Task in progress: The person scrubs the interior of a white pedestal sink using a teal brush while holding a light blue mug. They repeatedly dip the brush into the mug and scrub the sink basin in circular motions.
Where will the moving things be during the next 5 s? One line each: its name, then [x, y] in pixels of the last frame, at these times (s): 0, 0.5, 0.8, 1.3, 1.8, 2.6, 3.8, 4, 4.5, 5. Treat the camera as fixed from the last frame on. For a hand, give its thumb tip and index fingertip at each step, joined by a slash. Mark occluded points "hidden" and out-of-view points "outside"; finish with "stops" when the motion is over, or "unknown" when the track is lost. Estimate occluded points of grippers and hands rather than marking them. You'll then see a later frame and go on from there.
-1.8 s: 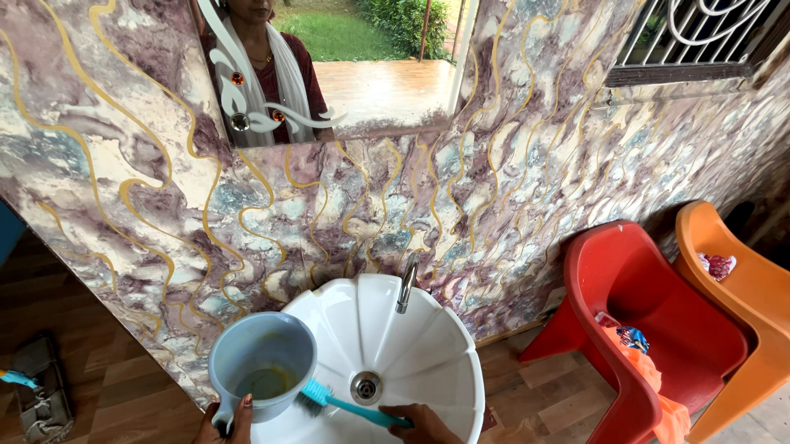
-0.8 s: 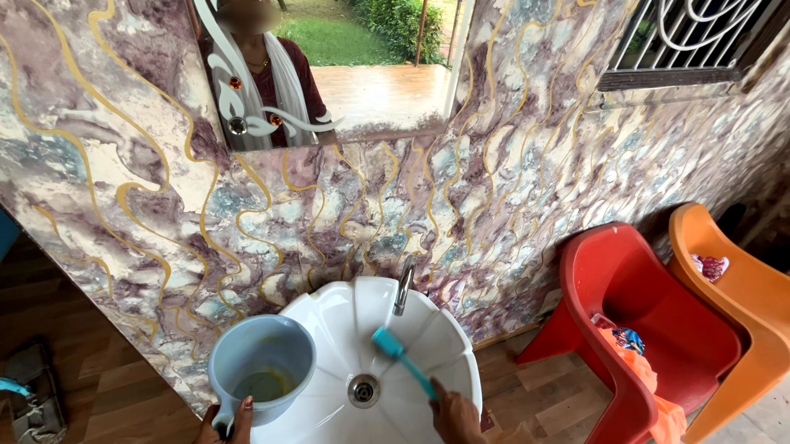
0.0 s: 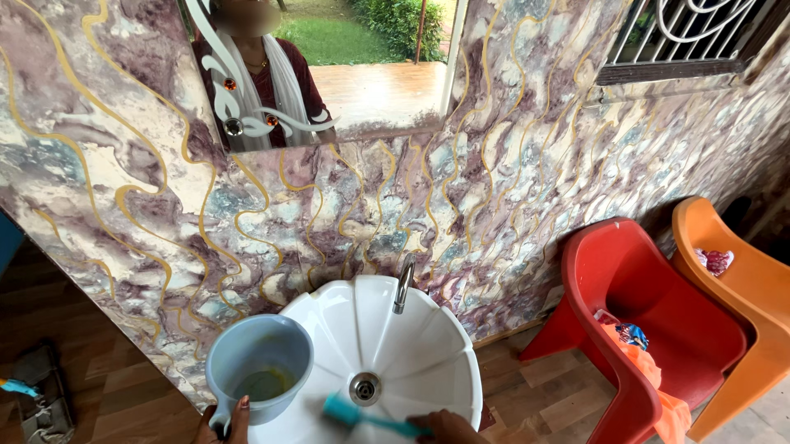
teal scrub brush: [374, 419] [397, 388] [387, 407] [349, 430] [367, 376] [352, 403] [381, 362] [355, 388] [358, 384] [380, 362]
right hand: [421, 439]/[410, 418] [436, 420]/[429, 396] [430, 426]/[420, 404] [406, 439]/[395, 419] [400, 406]/[395, 383] [393, 422]/[382, 401] [407, 393]/[405, 371] [394, 411]/[388, 389] [394, 409]/[388, 386] [404, 395]/[403, 373]

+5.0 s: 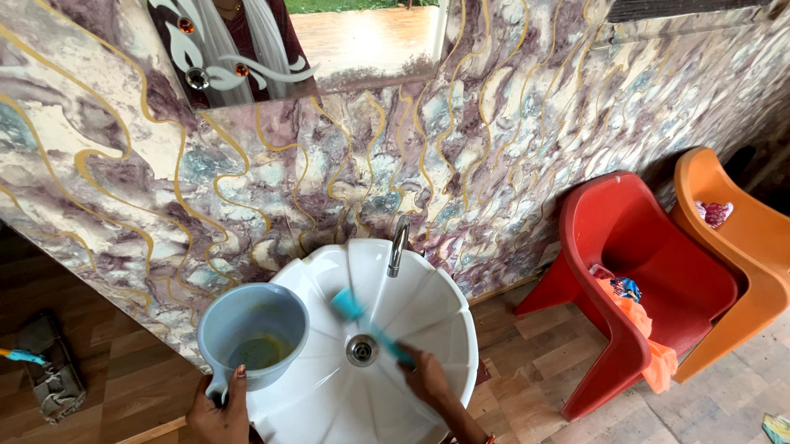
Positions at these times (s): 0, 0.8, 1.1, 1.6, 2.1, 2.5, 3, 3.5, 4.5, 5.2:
teal scrub brush: [374, 331] [354, 353] [393, 314] [395, 312] [363, 336] [346, 363] [373, 318] [390, 305] [348, 363] [372, 350]
right hand: [400, 362]/[397, 340] [390, 377]/[383, 355] [409, 353]/[412, 331] [412, 352]/[414, 331] [396, 366]/[392, 342] [383, 385]/[373, 360] [397, 356]/[397, 331] [406, 347]/[409, 324] [389, 386]/[380, 364] [409, 379]/[402, 355]

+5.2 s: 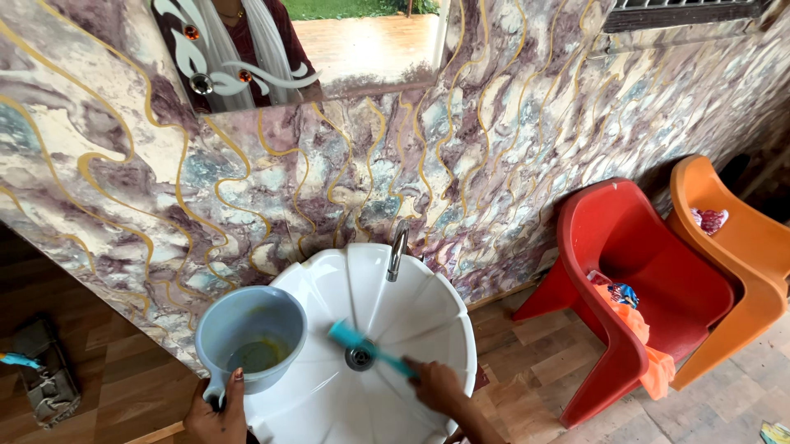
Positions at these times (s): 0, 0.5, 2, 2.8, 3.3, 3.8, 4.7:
light blue plastic mug: [251, 338] [250, 338] [275, 338] [278, 326] [273, 316] [280, 313] [257, 331]
teal scrub brush: [373, 352] [373, 378] [394, 339] [354, 372] [379, 336] [372, 340] [345, 378]
left hand: [238, 371]/[228, 373] [238, 371]/[224, 370] [276, 352]/[252, 352] [296, 335]/[270, 334] [286, 323]/[260, 330] [300, 320]/[275, 321] [236, 364]/[223, 365]
right hand: [409, 381]/[402, 356] [420, 399]/[409, 376] [422, 377]/[420, 350] [389, 402]/[380, 375] [398, 384]/[403, 355] [395, 385]/[398, 358] [388, 400]/[378, 377]

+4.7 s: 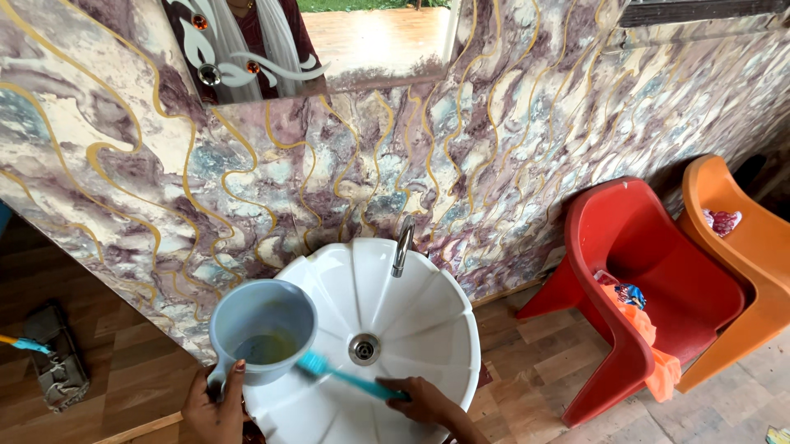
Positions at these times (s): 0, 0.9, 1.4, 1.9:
teal scrub brush: [349, 379] [378, 336] [366, 361] [362, 398]
right hand: [392, 402]/[382, 379] [407, 370]/[406, 348] [406, 385]/[402, 365] [413, 413]/[403, 394]

